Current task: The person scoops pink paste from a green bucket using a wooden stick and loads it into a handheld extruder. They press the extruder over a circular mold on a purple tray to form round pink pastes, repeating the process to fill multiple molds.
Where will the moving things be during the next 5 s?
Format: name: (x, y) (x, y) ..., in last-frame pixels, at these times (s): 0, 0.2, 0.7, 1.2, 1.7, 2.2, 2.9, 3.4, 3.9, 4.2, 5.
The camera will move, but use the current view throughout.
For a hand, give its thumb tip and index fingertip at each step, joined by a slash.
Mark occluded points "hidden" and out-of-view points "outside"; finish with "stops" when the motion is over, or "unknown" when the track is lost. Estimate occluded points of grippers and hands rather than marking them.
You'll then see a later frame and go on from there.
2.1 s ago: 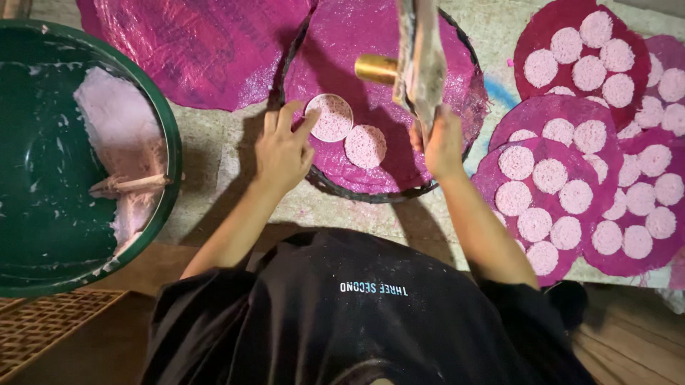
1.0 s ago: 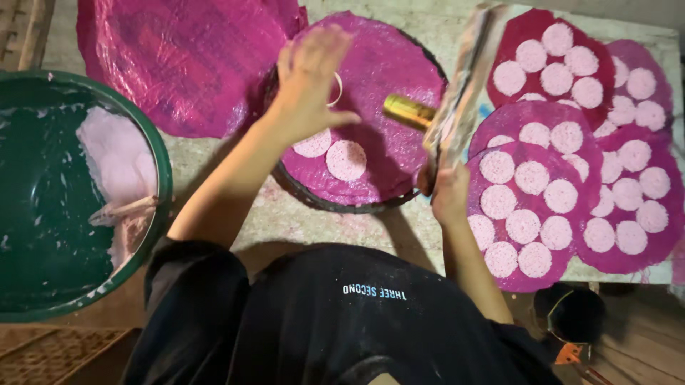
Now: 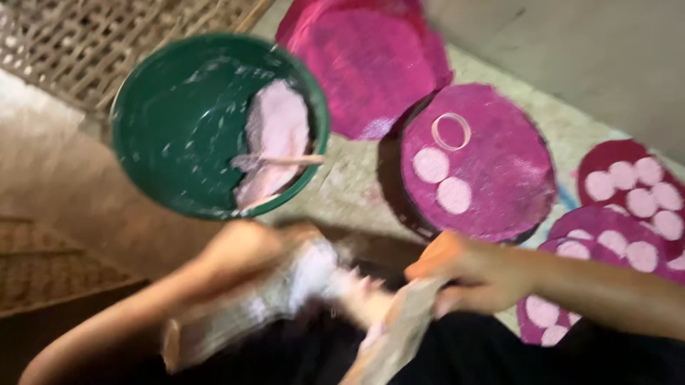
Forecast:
wooden extruder half with brass barrel: (300, 273) (162, 191) (103, 154) (124, 169) (96, 137) (191, 124) (130, 64) (174, 60) (167, 57) (195, 97) (171, 107)
wooden extruder half with plunger: (396, 326) (318, 197) (98, 85) (119, 101) (91, 74) (233, 84) outside outside (183, 2) (234, 43) (216, 66)
wooden stick: (284, 160) (284, 160) (249, 145) (254, 152) (259, 160) (255, 139) (249, 104) (224, 138) (248, 114) (249, 106) (202, 109)
left hand: (303, 270)/(314, 256) (189, 221)/(204, 201) (137, 142)/(112, 120) (161, 147)/(120, 123) (129, 118)/(106, 98) (214, 136)/(213, 93) (167, 69)/(159, 59) (197, 65)/(170, 27) (191, 56)/(151, 2) (213, 93)/(193, 40) (194, 134)/(191, 85)
right hand: (440, 318)/(441, 300) (376, 174)/(364, 163) (264, 145)/(256, 131) (259, 119)/(259, 116) (255, 156)/(255, 158) (226, 133)/(228, 123) (285, 149)/(271, 117) (257, 152)/(243, 125) (268, 131)/(256, 110) (248, 111)/(249, 114) (229, 116)/(224, 106)

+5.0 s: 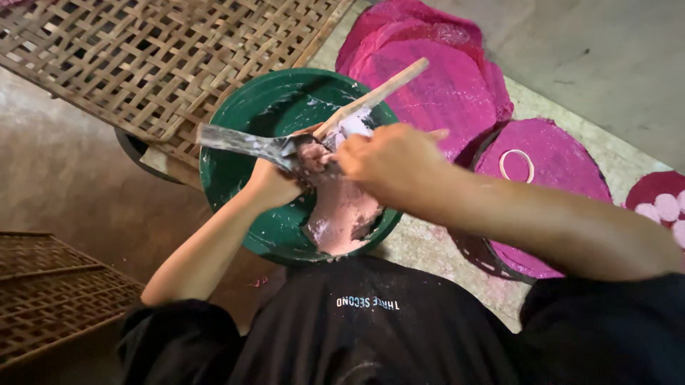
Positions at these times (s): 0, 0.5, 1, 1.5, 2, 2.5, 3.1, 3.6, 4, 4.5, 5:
wooden extruder half with brass barrel: (300, 154) (270, 142) (272, 123) (266, 117) (276, 127) (244, 112) (383, 214) (486, 253) (598, 258) (612, 258) (604, 248)
wooden extruder half with plunger: (345, 115) (283, 76) (282, 56) (264, 52) (259, 40) (236, 48) (535, 206) (533, 277) (639, 288) (661, 289) (650, 281)
wooden stick: (334, 158) (338, 137) (326, 160) (326, 172) (352, 139) (359, 184) (368, 184) (376, 185) stops
white ring mold: (517, 167) (517, 167) (517, 167) (517, 167) (517, 167) (517, 167) (517, 167) (517, 167) (517, 167) (517, 167) (517, 201)
round tray with purple liner: (541, 192) (541, 192) (541, 192) (541, 192) (541, 192) (541, 192) (541, 192) (541, 192) (541, 196) (564, 195) (598, 183)
left hand: (320, 180)/(318, 133) (299, 135)/(269, 94) (295, 124)/(262, 84) (295, 112)/(275, 94) (288, 115)/(252, 72) (276, 115)/(259, 89) (389, 237)/(406, 209) (514, 300)/(529, 273) (493, 152)/(480, 135) (474, 224)/(456, 190) (486, 233)/(503, 215)
right hand: (374, 170)/(370, 161) (373, 162)/(353, 128) (358, 185)/(336, 181) (359, 184)/(348, 158) (374, 166)/(359, 144) (392, 191)/(371, 179) (517, 222)/(522, 157) (552, 309)/(609, 252) (595, 333)/(571, 295) (608, 317)/(585, 287) (607, 305)/(581, 276)

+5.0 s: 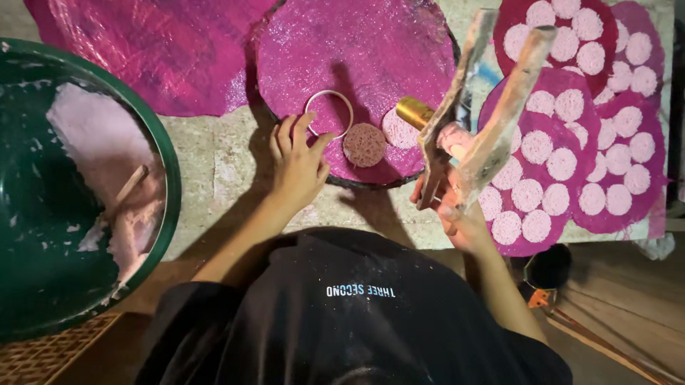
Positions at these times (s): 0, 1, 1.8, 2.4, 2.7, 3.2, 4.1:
wooden extruder half with brass barrel: (437, 130) (320, 114) (318, 110) (323, 93) (323, 85) (433, 87) (294, 71)
wooden extruder half with plunger: (487, 152) (355, 102) (351, 101) (356, 82) (373, 90) (480, 95) (322, 53)
white ring mold: (329, 114) hidden (330, 126) (330, 126) (330, 126) (331, 93) (300, 75)
left hand: (325, 160)/(332, 131) (242, 37)/(256, 40) (244, 27)/(260, 33) (250, 12)/(270, 25) (292, 75)/(284, 38) (336, 133)/(307, 55) outside/(223, 7)
right hand: (445, 209)/(428, 168) (391, 121)/(397, 159) (380, 117)/(383, 147) (379, 102)/(381, 117) (413, 137)/(383, 123) (493, 145)/(442, 136) (358, 63)/(376, 100)

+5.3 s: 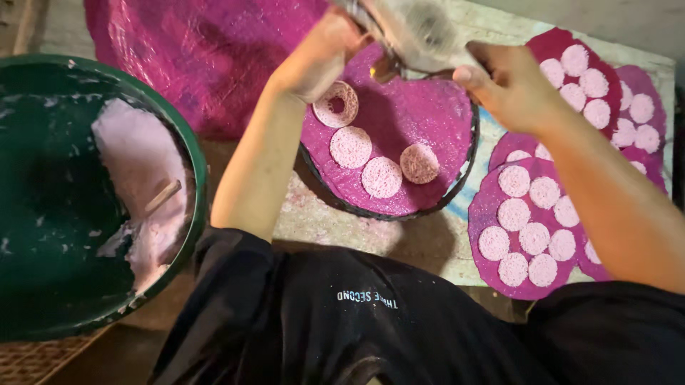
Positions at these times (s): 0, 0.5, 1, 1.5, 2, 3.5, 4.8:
wooden extruder half with brass barrel: (387, 53) (320, 269) (46, 360) outside outside outside outside
wooden extruder half with plunger: (423, 30) (387, 323) outside outside outside outside outside
wooden stick: (150, 206) (150, 206) (150, 206) hidden hidden hidden (22, 232)
left hand: (332, 17)/(363, 14) (361, 295)/(392, 270) (72, 380)/(78, 344) outside outside outside (9, 238)/outside
right hand: (446, 68)/(457, 75) (425, 307)/(434, 232) outside/(253, 376) (83, 183)/(66, 174) (91, 99)/(105, 96) (128, 221)/(113, 212) (54, 236)/(48, 228)

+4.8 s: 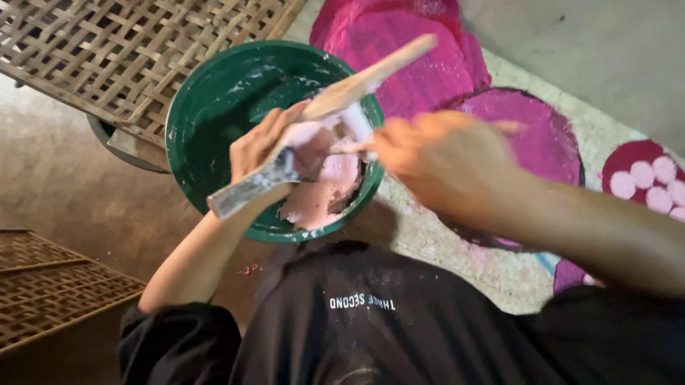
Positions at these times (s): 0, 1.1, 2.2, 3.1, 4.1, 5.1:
wooden extruder half with brass barrel: (300, 158) (235, 150) (226, 106) (166, 94) (426, 255) (490, 154)
wooden extruder half with plunger: (340, 96) (263, 78) (223, 34) (157, 7) (466, 258) (521, 164)
wooden stick: (353, 148) (309, 139) (301, 155) (323, 127) (402, 156) (402, 156)
left hand: (317, 151)/(297, 102) (257, 125)/(250, 102) (250, 104)/(226, 79) (213, 102)/(197, 78) (449, 276)/(452, 269) (484, 79)/(499, 88)
right hand: (404, 155)/(399, 149) (393, 152)/(388, 143) (332, 170)/(312, 144) (345, 153)/(333, 132) (479, 269)/(492, 229) (537, 195)/(505, 219)

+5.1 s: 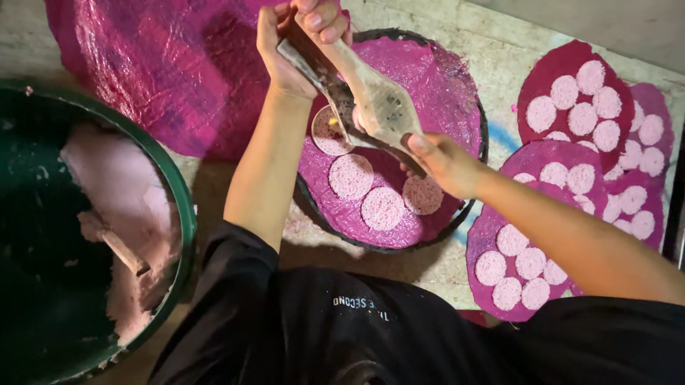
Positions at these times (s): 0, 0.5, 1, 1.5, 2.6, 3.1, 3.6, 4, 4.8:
wooden extruder half with brass barrel: (340, 107) (345, 99) (367, 85) (452, 146) (499, 167) (481, 158) (457, 165) (352, 189) (332, 132)
wooden extruder half with plunger: (383, 107) (395, 96) (410, 96) (490, 174) (527, 210) (516, 203) (497, 205) (392, 167) (360, 123)
white ring mold: (335, 129) (335, 129) (335, 113) (332, 109) (350, 49) (318, 134) (326, 138) (326, 142) (325, 152)
round tray with purple liner: (387, 141) (387, 141) (387, 141) (387, 141) (384, 119) (378, 121) stops
left hand: (278, 5)/(303, 13) outside (308, 92)/(302, 71) (313, 133)/(321, 100) (307, 59)/(311, 54) (319, 178)/(299, 141) (335, 168)/(337, 157) (269, 83)/(339, 58) (268, 57)/(281, 67)
right hand: (416, 140)/(403, 166) (423, 131)/(406, 155) (431, 140)/(397, 131) (488, 218)/(435, 172) (511, 252)/(478, 192) (503, 245)/(454, 187) (489, 247)/(442, 195) (419, 183)/(379, 197) (386, 139)/(383, 153)

